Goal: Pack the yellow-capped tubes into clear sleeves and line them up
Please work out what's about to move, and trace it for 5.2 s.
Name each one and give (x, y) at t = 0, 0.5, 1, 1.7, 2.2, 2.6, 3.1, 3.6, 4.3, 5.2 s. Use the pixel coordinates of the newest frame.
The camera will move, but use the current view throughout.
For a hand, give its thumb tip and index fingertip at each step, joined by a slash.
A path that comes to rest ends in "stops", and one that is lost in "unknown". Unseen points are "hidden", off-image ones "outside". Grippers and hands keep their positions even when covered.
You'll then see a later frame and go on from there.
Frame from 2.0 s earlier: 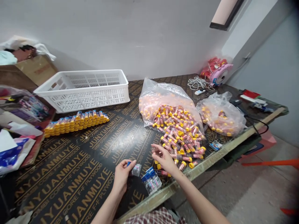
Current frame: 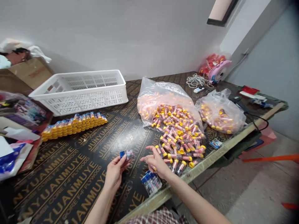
yellow-capped pink tube: (153, 167) (145, 160) (136, 166) (133, 177) (133, 177) (124, 169) (117, 167) stops
yellow-capped pink tube: hidden hidden hidden hidden hidden hidden (164, 169) (158, 167) (148, 161) (135, 172)
clear sleeve with blue top: (127, 154) (123, 157) (126, 161) (132, 174) (133, 175) (124, 168) (117, 166) stops
clear sleeve with blue top: hidden hidden hidden hidden hidden hidden hidden (149, 175) (132, 162) (134, 169)
left hand: (128, 156)/(126, 156) (124, 158)/(123, 159) (123, 158)/(125, 161) (137, 168)/(138, 170) (138, 170)/(139, 171) (130, 164)/(128, 167) (144, 175)/(142, 177) (144, 176)/(146, 176) (133, 159)/(131, 159) (137, 164)/(136, 162)
right hand: (146, 161)/(145, 152) (146, 162)/(145, 158) (142, 169)/(136, 162) (142, 182)/(134, 159) (143, 184)/(137, 160) (151, 170)/(148, 156) (167, 173)/(168, 171) (157, 170)/(159, 165) (155, 165)/(154, 159) (146, 176)/(140, 161)

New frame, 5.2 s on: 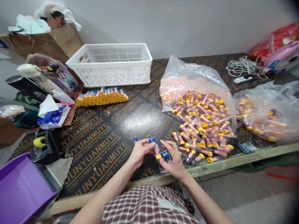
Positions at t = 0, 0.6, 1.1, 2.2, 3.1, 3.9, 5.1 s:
yellow-capped pink tube: (156, 150) (156, 155) (147, 148) (136, 140) stops
yellow-capped pink tube: hidden hidden hidden (171, 145) (158, 148) (158, 154) (135, 144)
clear sleeve with blue top: (155, 147) (156, 153) (147, 146) (135, 140) stops
clear sleeve with blue top: hidden hidden hidden (155, 142) (153, 140) (158, 152) (135, 143)
left hand: (157, 144)/(155, 142) (160, 152)/(159, 151) (148, 144)/(145, 144) (156, 145)/(152, 141) (155, 140)/(153, 138) (162, 150)/(161, 152) (144, 142)/(137, 133)
right hand: (163, 156)/(160, 142) (161, 163)/(158, 141) (160, 158)/(161, 137) (176, 152)/(174, 146) (167, 155)/(161, 148) (162, 161)/(160, 140) (182, 152)/(184, 149)

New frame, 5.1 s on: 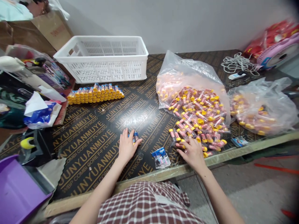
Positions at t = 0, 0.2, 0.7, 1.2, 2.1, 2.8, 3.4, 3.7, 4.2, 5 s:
yellow-capped pink tube: (180, 146) (180, 146) (174, 148) (167, 146) (162, 142) (157, 152) (146, 146) (121, 141) stops
yellow-capped pink tube: hidden hidden hidden hidden hidden hidden hidden hidden (168, 133) (167, 139)
clear sleeve with blue top: hidden hidden hidden (160, 155) (148, 136) (157, 150) (145, 144) (121, 140) stops
left hand: (141, 139)/(134, 130) (151, 145)/(147, 140) (156, 155)/(154, 154) (156, 153)/(154, 154) (146, 132)/(145, 135) (160, 148)/(157, 148) (147, 143)/(144, 143) (125, 137)/(118, 135) (156, 154)/(154, 154) (152, 139)/(148, 134)
right hand: (179, 148)/(180, 145) (179, 147)/(180, 143) (174, 149)/(174, 147) (168, 147)/(167, 144) (167, 151)/(165, 143) (161, 158)/(158, 137) (158, 153)/(161, 131) (171, 134)/(172, 127) (168, 133)/(167, 125) (173, 147)/(171, 141)

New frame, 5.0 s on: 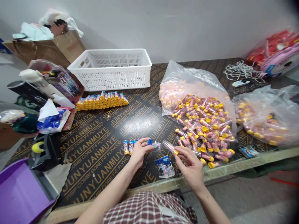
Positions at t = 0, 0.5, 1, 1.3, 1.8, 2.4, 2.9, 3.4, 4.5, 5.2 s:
yellow-capped pink tube: (171, 147) (166, 149) (159, 153) (160, 161) (146, 154) (119, 149) stops
yellow-capped pink tube: hidden hidden hidden hidden hidden (179, 144) (174, 147) (173, 149) (158, 156) (156, 161)
clear sleeve with blue top: (154, 144) (152, 144) (157, 150) (160, 159) (146, 152) (119, 148) stops
clear sleeve with blue top: hidden hidden hidden hidden hidden hidden hidden (154, 145) (157, 153) (156, 159)
left hand: (155, 146)/(151, 141) (150, 139)/(149, 142) (159, 148)/(156, 144) (164, 157)/(161, 156) (148, 150)/(144, 150) (160, 163)/(156, 160) (157, 163)/(156, 164) (157, 147)/(152, 143) (160, 150)/(157, 147) (161, 157)/(158, 156)
right hand: (176, 156)/(174, 149) (173, 159)/(170, 151) (167, 160)/(163, 148) (165, 169)/(160, 147) (163, 161)/(165, 139) (177, 145)/(176, 138) (176, 149)/(173, 142) (176, 156)/(175, 149) (165, 162)/(162, 145) (163, 169)/(158, 147)

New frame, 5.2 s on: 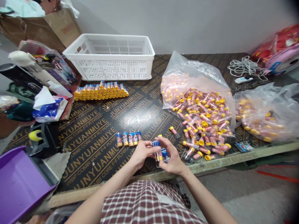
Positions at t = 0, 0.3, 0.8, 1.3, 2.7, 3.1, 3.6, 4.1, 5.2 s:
yellow-capped pink tube: (157, 152) (145, 145) (117, 137) (115, 140) stops
yellow-capped pink tube: (160, 137) (160, 137) (162, 140) (173, 137) (157, 139) (159, 147) (160, 151) (108, 140) (111, 141)
yellow-capped pink tube: (174, 131) (174, 131) (174, 131) (174, 131) (174, 131) (174, 131) (174, 131) (178, 127) (173, 138)
clear sleeve with blue top: (157, 150) (145, 143) (117, 136) (115, 138) stops
clear sleeve with blue top: hidden hidden hidden hidden (150, 135) (158, 145) (159, 149) (108, 139) (111, 140)
left hand: (161, 148)/(158, 147) (147, 141)/(143, 140) (129, 134)/(124, 136) (157, 154)/(155, 155) (149, 130)/(148, 133) (161, 142)/(159, 143) (164, 147)/(163, 147) (114, 136)/(106, 140) (156, 155)/(157, 155)
right hand: (162, 159)/(159, 139) (159, 154)/(162, 131) (161, 139)/(163, 129) (171, 138)/(172, 128) (167, 150)/(162, 143) (164, 154)/(165, 135) (162, 160)/(161, 138) (174, 130)/(176, 123) (173, 139)/(172, 137)

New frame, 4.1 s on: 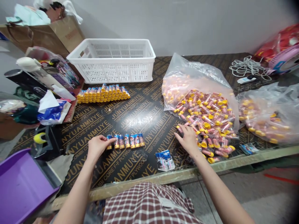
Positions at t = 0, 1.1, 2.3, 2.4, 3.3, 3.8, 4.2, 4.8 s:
yellow-capped pink tube: (180, 129) (175, 141) (159, 141) (157, 143) (162, 154) (106, 143) stops
yellow-capped pink tube: hidden hidden hidden hidden hidden (188, 135) (183, 135) (177, 141)
clear sleeve with blue top: hidden hidden (150, 135) (152, 138) (161, 152) (106, 142) stops
left hand: (115, 138)/(108, 143) (158, 157)/(159, 157) (148, 131)/(149, 135) (153, 134)/(151, 134) (164, 149)/(162, 148) (110, 139)/(104, 143) (152, 147)/(150, 148) (161, 153)/(156, 152)
right hand: (176, 132)/(178, 125) (175, 141)/(174, 139) (168, 151)/(164, 145) (167, 152)/(161, 145) (163, 162)/(161, 139) (187, 136)/(189, 136) (182, 136)/(183, 132) (178, 140)/(175, 131)

